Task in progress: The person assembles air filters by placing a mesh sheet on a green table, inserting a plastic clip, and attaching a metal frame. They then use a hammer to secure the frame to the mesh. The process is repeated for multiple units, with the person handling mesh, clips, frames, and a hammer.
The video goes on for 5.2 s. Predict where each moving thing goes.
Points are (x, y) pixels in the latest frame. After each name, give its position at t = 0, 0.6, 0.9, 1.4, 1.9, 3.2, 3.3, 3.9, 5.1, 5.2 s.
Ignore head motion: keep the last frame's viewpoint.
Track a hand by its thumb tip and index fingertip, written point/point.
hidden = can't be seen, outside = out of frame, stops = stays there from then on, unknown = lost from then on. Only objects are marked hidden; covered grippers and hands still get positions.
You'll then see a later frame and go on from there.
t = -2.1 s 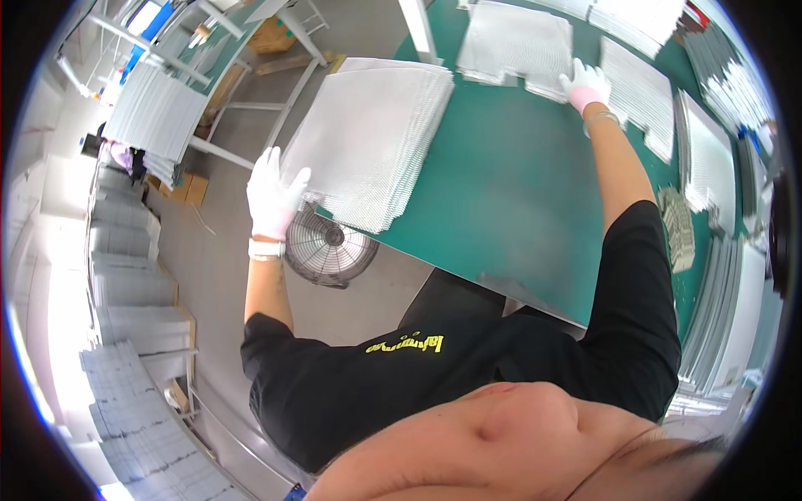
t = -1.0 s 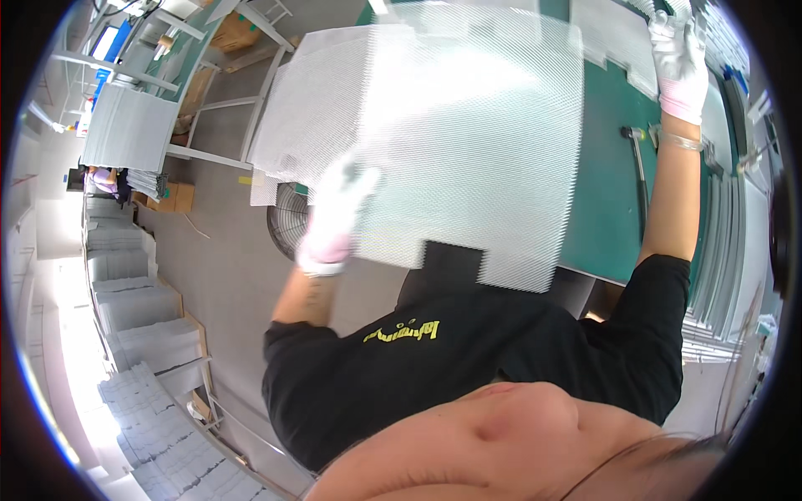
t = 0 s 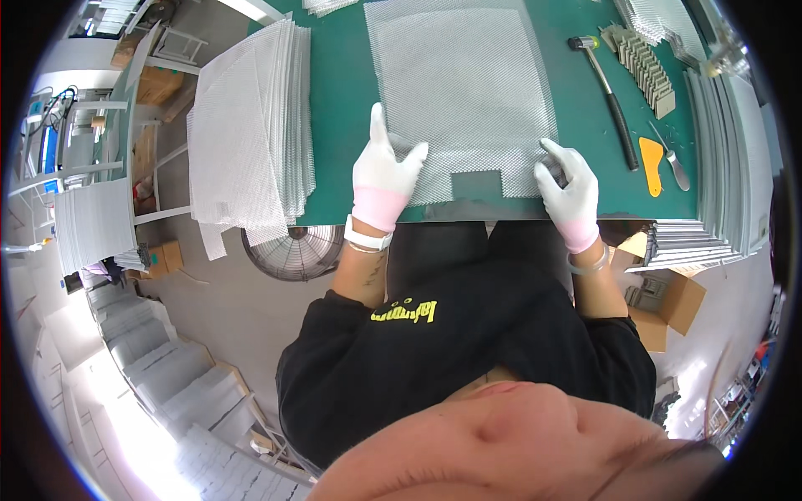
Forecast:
notched metal mesh sheet: hidden hidden hidden outside outside outside outside outside (466, 82) (464, 85)
left hand: (423, 148)/(372, 108) (425, 149)/(375, 105) (426, 148)/(377, 107) (423, 145)/(404, 94) (418, 136)/(392, 93) (429, 138)/(403, 89) (429, 139)/(403, 90) (417, 145)/(394, 98) (423, 122)/(389, 84) (422, 120)/(390, 83)
right hand: (541, 167)/(545, 142) (536, 167)/(538, 143) (535, 168)/(539, 144) outside outside outside outside outside (548, 148)/(559, 110) (544, 145)/(554, 109)

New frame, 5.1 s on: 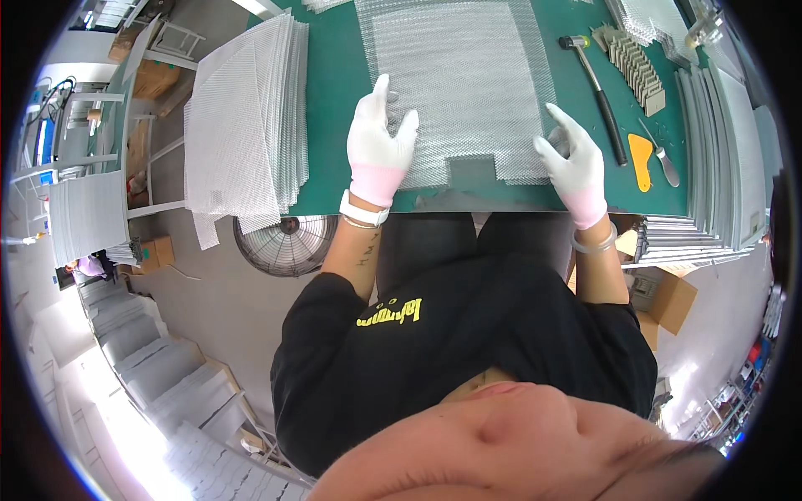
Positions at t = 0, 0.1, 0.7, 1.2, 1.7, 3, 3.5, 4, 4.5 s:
notched metal mesh sheet: (459, 78) (457, 81) (457, 92) (459, 94) (464, 91) stops
left hand: (416, 116)/(384, 78) (415, 114)/(385, 77) (416, 117)/(393, 83) (417, 118)/(411, 82) (437, 121)/(417, 86) (439, 110)/(419, 86) (437, 111)/(416, 76) (386, 101)/(359, 70) (360, 100)/(351, 70)
right hand: (538, 143)/(549, 107) (535, 140)/(545, 105) (525, 141)/(534, 113) (511, 150)/(503, 122) (449, 22)/outside outside unknown

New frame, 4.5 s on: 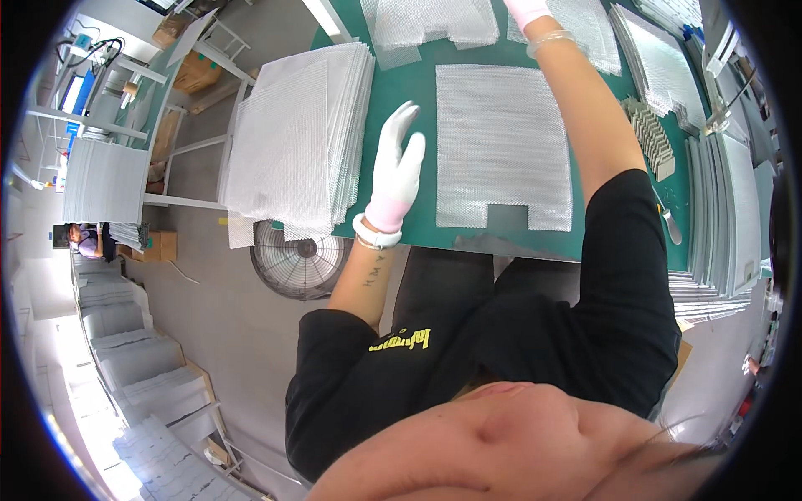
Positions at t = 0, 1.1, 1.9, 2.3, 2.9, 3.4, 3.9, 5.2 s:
notched metal mesh sheet: (432, 18) (501, 133) (495, 140) (494, 142) (493, 147) (489, 146) (489, 146) hidden
notched metal mesh sheet: hidden hidden hidden hidden hidden (647, 74) (649, 73) (515, 128)
left hand: (420, 138)/(415, 109) (462, 105)/(435, 73) (456, 116)/(427, 86) (456, 118)/(425, 86) (453, 118)/(436, 86) (447, 141)/(436, 101) unknown
right hand: outside (541, 221)/(563, 188) (535, 223)/(552, 190) (535, 223)/(553, 190) (545, 222)/(555, 193) (650, 77)/(664, 80) (656, 80)/(660, 81) (567, 208)/(594, 166)

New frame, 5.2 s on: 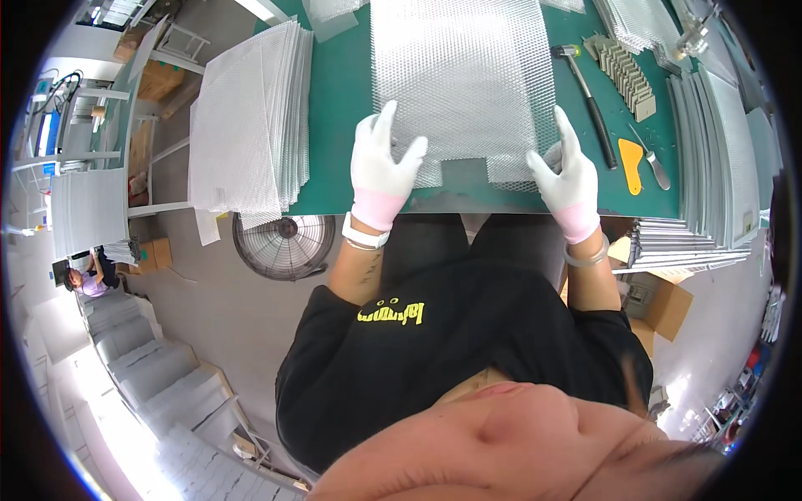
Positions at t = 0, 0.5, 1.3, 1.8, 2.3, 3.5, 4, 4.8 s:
notched metal mesh sheet: (464, 78) (452, 98) (461, 123) (457, 130) (464, 130) (463, 134) stops
gray-green plastic clip: hidden hidden (647, 109) (604, 171) (478, 226) (481, 229) (473, 226) (474, 222)
left hand: (415, 140)/(383, 100) (427, 153)/(397, 118) (429, 181)/(423, 130) (436, 249)/(449, 240) (439, 215)/(452, 213) (446, 222)/(456, 220) (460, 227)/(470, 223) (464, 275)/(475, 260)
right hand: (533, 156)/(558, 108) (520, 150)/(535, 115) (639, 102)/(659, 80) (591, 188)/(598, 168) (484, 229)/(469, 218) (478, 233)/(472, 228) (474, 230)/(468, 232) (481, 227)/(467, 225)

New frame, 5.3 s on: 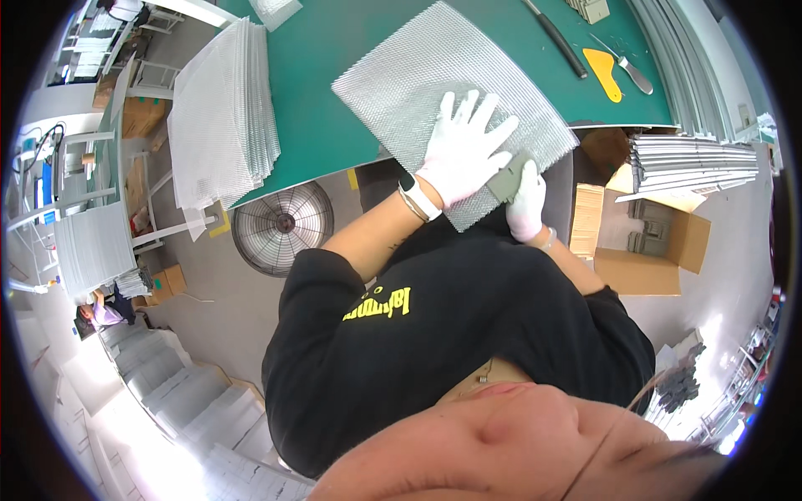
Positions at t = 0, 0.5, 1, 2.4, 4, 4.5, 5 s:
notched metal mesh sheet: (451, 110) (454, 113) (442, 54) (436, 58) (436, 58) (434, 64) (424, 50)
gray-green plastic clip: (510, 177) (511, 182) (462, 115) (462, 115) (462, 115) (431, 123) (419, 103)
bent metal frame strip: hidden hidden (682, 169) (515, 260) (554, 218) (547, 227) (534, 231)
left hand: (504, 155)/(512, 117) (502, 160)/(512, 122) (472, 110)/(491, 82) (287, 145)/(362, 153) (486, 130)/(513, 130) (480, 103)/(506, 106) (499, 96)/(504, 85)
right hand: (525, 163)/(508, 161) (517, 160)/(509, 158) (617, 172)/(624, 169) (739, 151)/(728, 138) (514, 68)/(524, 74) (508, 95)/(510, 79) (523, 123)/(527, 88)

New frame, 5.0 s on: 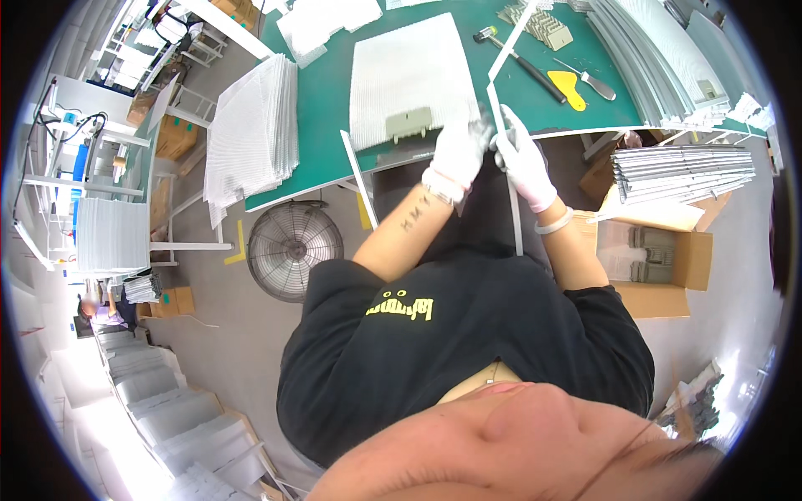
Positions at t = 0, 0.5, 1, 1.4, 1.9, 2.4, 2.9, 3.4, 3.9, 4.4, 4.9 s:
notched metal mesh sheet: (411, 79) (417, 62) (412, 76) (401, 71) (408, 24) (312, 28) outside outside outside outside (399, 33)
gray-green plastic clip: (409, 123) (417, 98) (420, 113) (418, 113) (434, 95) (357, 128) outside (377, 3) (398, 37) (383, 48) (403, 84)
bent metal frame strip: (518, 238) (520, 244) (535, 239) (531, 234) (534, 229) (482, 220) (403, 126) (404, 97) (416, 102) (402, 88) (421, 104)
left hand: (479, 120)/(486, 113) (486, 91)/(493, 88) (493, 124)/(500, 115) (358, 121)/(363, 115) (371, 114)/(350, 91) (287, 174)/(289, 160) (269, 55)/(262, 41) (297, 39)/(289, 25) (345, 67)/(341, 56) (319, 43)/(311, 48) (357, 92)/(352, 79)
right hand: (498, 138)/(502, 110) (495, 125)/(494, 104) (479, 85)/(476, 86) (475, 93)/(478, 96) (510, 87)/(509, 87) (455, 88)/(441, 68) outside outside/(505, 11) (478, 36)/(476, 22) outside/(511, 2) (487, 50)/(487, 42)

